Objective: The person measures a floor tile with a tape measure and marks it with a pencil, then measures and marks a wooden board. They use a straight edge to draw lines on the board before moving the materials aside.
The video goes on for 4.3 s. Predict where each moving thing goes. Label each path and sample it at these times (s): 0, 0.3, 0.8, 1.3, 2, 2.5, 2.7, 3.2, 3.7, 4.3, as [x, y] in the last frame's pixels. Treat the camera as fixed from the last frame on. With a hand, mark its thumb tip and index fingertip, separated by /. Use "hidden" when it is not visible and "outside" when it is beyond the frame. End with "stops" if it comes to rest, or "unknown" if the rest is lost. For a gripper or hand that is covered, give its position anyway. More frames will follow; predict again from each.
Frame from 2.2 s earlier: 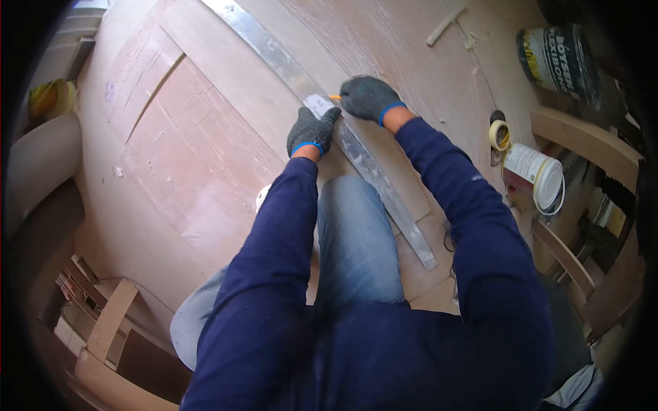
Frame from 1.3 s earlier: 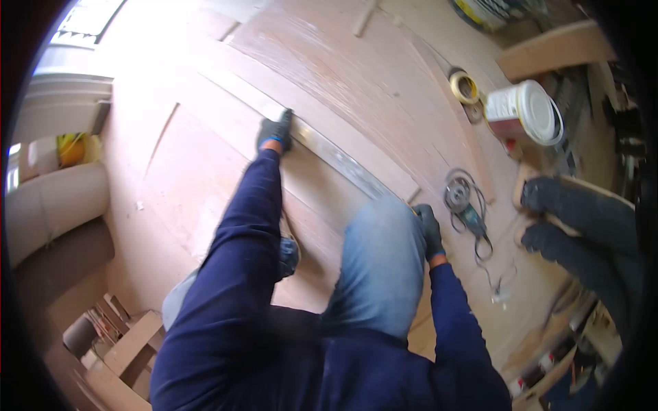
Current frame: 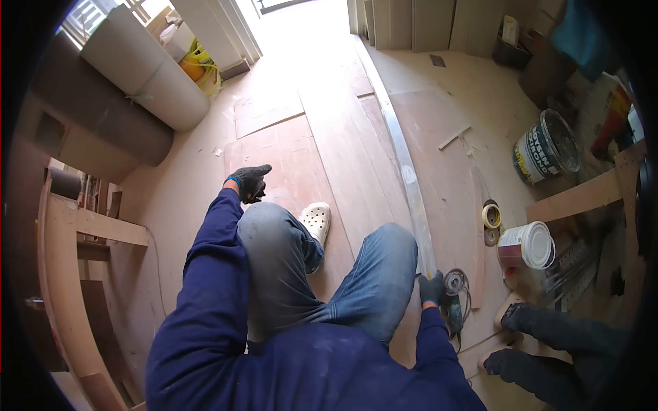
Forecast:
long aluminum straight edge: [405, 161] [410, 164] [406, 131] stops
orange pencil: [427, 273] [439, 250] [437, 169] [458, 171] [437, 159] [434, 159] [433, 159] [409, 155] [408, 154] [394, 152]
orange and black tape measure: hidden hidden [441, 198] [460, 195] [442, 189] [445, 188] [442, 191] [414, 186] [410, 174] [410, 179]
left hand: [269, 166]/[266, 181] [315, 121]/[308, 135] [457, 185]/[437, 193] [468, 157]/[471, 162] [451, 180]/[448, 184] [445, 171]/[438, 180] [441, 174]/[429, 182] [417, 171]/[414, 176] [400, 161]/[413, 143] [403, 165]/[400, 162]
right hand: [422, 277]/[437, 272] [434, 250]/[437, 250] [431, 195]/[442, 179] [459, 205]/[473, 189] [434, 191]/[453, 173] [433, 184]/[459, 165] [423, 191]/[444, 170] [428, 183]/[426, 161] [413, 179]/[404, 162] [391, 182]/[407, 166]

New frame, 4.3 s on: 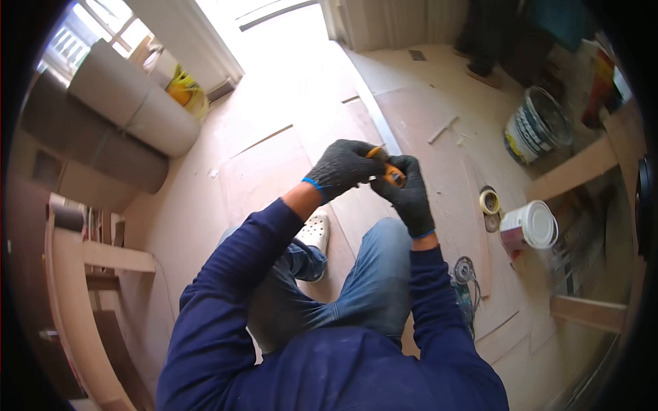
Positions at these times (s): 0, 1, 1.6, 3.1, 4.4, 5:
orange pencil: [374, 152] hidden [305, 137] hidden hidden hidden
orange and black tape measure: [394, 176] [450, 258] [386, 291] [379, 297] stops
left hand: [384, 164]/[383, 161] [291, 116]/[294, 110] [305, 146]/[306, 143] [341, 210]/[340, 208] [339, 204]/[341, 204] [338, 204]/[341, 204]
right hand: [376, 182]/[390, 164] [455, 261]/[456, 259] [387, 294]/[387, 295] [383, 299]/[383, 300] stops

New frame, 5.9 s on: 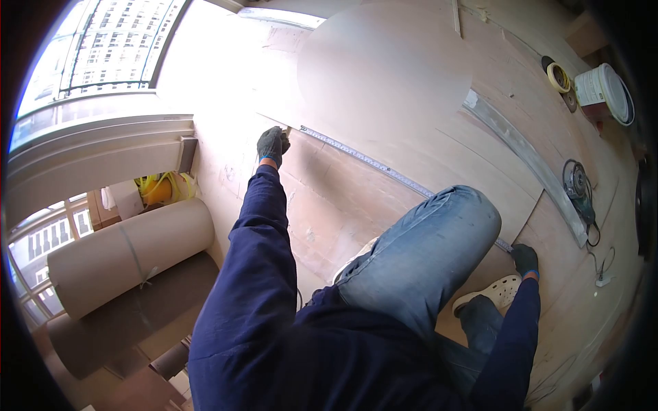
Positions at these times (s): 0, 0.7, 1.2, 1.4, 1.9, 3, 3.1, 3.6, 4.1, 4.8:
orange pencil: [287, 132] [288, 129] [288, 128] [288, 127] [296, 128] [379, 155] [399, 167] hidden hidden [470, 76]
orange and black tape measure: [515, 252] [516, 252] [516, 252] [516, 251] [517, 252] [538, 273] [549, 280] [558, 307] [550, 221] hidden
left hand: [278, 127]/[282, 129] [283, 120]/[281, 125] [288, 131]/[290, 128] [287, 133]/[288, 130] [292, 128]/[292, 128] [374, 158]/[377, 158] [395, 174]/[395, 162] [395, 169]/[394, 159] [400, 91]/[398, 86] [459, 103]/[468, 87]
right hand: [513, 252]/[512, 251] [513, 252]/[513, 249] [513, 252]/[513, 249] [513, 252]/[513, 250] [514, 253]/[514, 251] [539, 274]/[537, 269] [555, 283]/[554, 278] [556, 318]/[559, 314] [550, 232]/[549, 226] [500, 311]/[499, 308]

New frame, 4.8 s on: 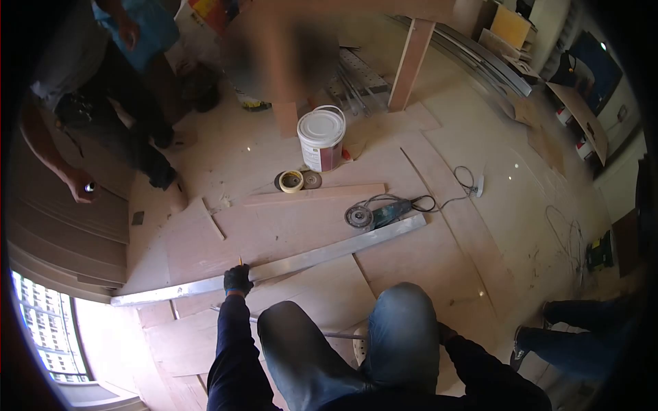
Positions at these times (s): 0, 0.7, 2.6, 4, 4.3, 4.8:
long aluminum straight edge: [269, 270] [150, 6] hidden hidden hidden hidden
orange pencil: [242, 262] [77, 138] hidden hidden [115, 355] [144, 372]
long narrow wooden strip: [315, 193] [315, 193] [315, 193] [255, 239] [225, 301] [218, 320]
left hand: [252, 284]/[247, 270] [114, 157]/[92, 135] [296, 292]/[296, 292] [124, 391]/[126, 380] [129, 348]/[130, 345] [156, 371]/[156, 369]
right hand: [422, 335]/[423, 333] [420, 340]/[416, 335] [375, 267]/[380, 267] [267, 256]/[276, 259] [209, 333]/[224, 330] [214, 364]/[221, 348]

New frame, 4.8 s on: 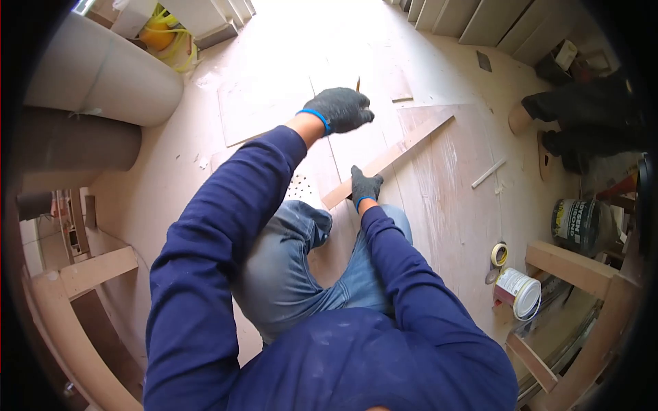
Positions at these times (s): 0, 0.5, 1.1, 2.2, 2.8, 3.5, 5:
orange pencil: [358, 85] [365, 131] hidden hidden hidden hidden hidden
long narrow wooden strip: [389, 157] [367, 133] [374, 136] [355, 113] stops
left hand: [371, 117]/[364, 106] [353, 143]/[357, 143] [356, 153]/[355, 132] [318, 140]/[317, 123] [319, 140]/[318, 123] [320, 139]/[320, 121] [355, 155]/[358, 130]
right hand: [353, 166]/[369, 173] [378, 131]/[377, 142] [421, 123]/[420, 128] [405, 113]/[405, 119] [405, 113]/[405, 118] [405, 113]/[406, 120] [402, 105]/[403, 118]

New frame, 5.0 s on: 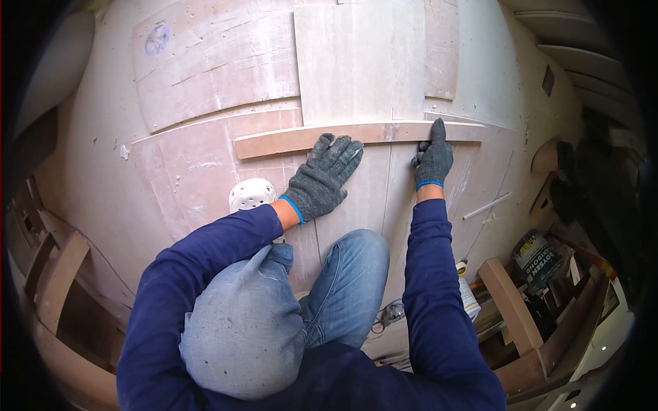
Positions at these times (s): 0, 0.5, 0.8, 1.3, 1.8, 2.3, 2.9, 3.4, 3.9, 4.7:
orange pencil: hidden [352, 128] [309, 122] [367, 122] [329, 105] [318, 114] [348, 113] [462, 188] hidden hidden
long narrow wooden strip: [362, 133] [352, 135] [352, 135] [352, 134] [353, 134] [352, 134] [351, 135] [358, 138] [360, 205] [446, 274]
right hand: [440, 123]/[431, 139] [366, 112]/[361, 102] [320, 112]/[318, 101] [376, 125]/[377, 110] [320, 113]/[324, 103] [315, 115]/[321, 109] [347, 112]/[352, 106] [466, 186]/[461, 183] [392, 292]/[391, 288] [347, 306]/[340, 301]

